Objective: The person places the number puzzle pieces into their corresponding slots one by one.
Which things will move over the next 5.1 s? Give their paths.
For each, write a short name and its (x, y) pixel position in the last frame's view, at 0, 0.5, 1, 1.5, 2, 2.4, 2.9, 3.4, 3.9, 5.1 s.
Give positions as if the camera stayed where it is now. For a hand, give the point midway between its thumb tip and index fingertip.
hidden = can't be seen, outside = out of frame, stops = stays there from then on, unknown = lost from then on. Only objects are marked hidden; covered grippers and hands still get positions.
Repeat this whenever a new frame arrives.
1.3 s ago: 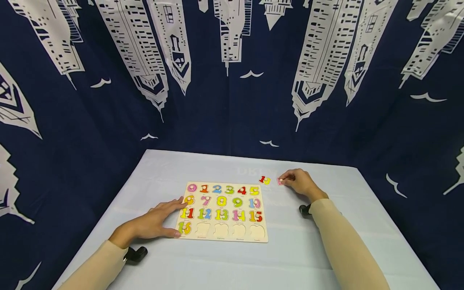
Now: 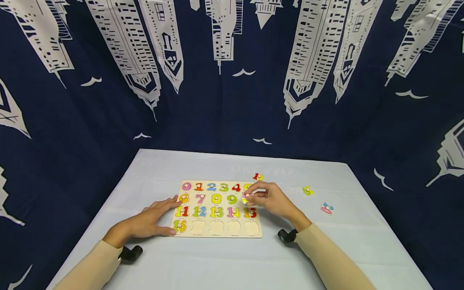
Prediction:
yellow and pink number 17 puzzle piece: (248, 198) (223, 214) (204, 223) (199, 227) stops
right hand: (251, 197) (226, 215) (208, 223) (205, 226) (203, 228) (207, 223) (236, 203) (259, 185) (263, 177) (264, 181)

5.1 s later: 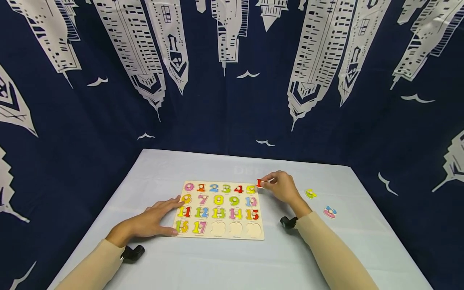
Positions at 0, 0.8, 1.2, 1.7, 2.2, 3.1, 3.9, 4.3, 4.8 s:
red and yellow number 18 puzzle piece: (262, 184) (225, 225) (218, 229) stops
yellow and green number 19 puzzle piece: (311, 194) (311, 194) (311, 194) (311, 194) (311, 194) (310, 193) (304, 193) (283, 197) (250, 216)
right hand: (267, 183) (231, 225) (224, 229) (222, 228) (243, 213) (313, 192) (307, 192) (286, 199) (254, 218)

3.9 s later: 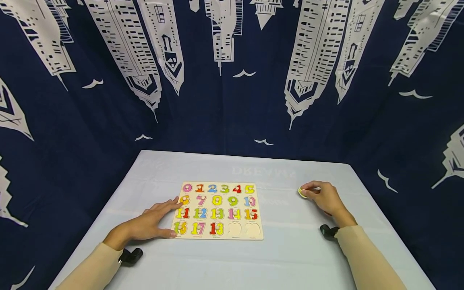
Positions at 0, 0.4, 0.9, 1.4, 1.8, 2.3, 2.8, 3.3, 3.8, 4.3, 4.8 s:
yellow and green number 19 puzzle piece: (302, 193) (281, 197) (248, 216) (234, 229) stops
blue and pink number 20 puzzle piece: (329, 211) (329, 211) (329, 211) (329, 211) (329, 211) (329, 211) (329, 211) (328, 210) (328, 210) (326, 210) (308, 210)
right hand: (305, 191) (285, 198) (252, 218) (238, 228) (238, 228) (238, 229) (261, 219) (312, 208) (335, 211) (332, 212) (314, 210)

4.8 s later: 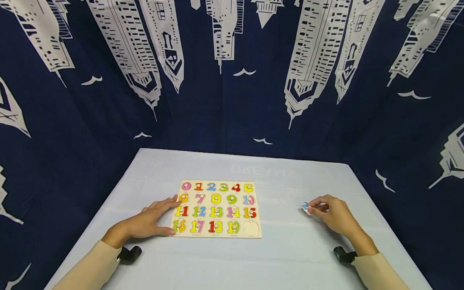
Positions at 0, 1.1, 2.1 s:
blue and pink number 20 puzzle piece: (307, 209) (251, 229) (249, 228)
right hand: (312, 210) (258, 228) (256, 229)

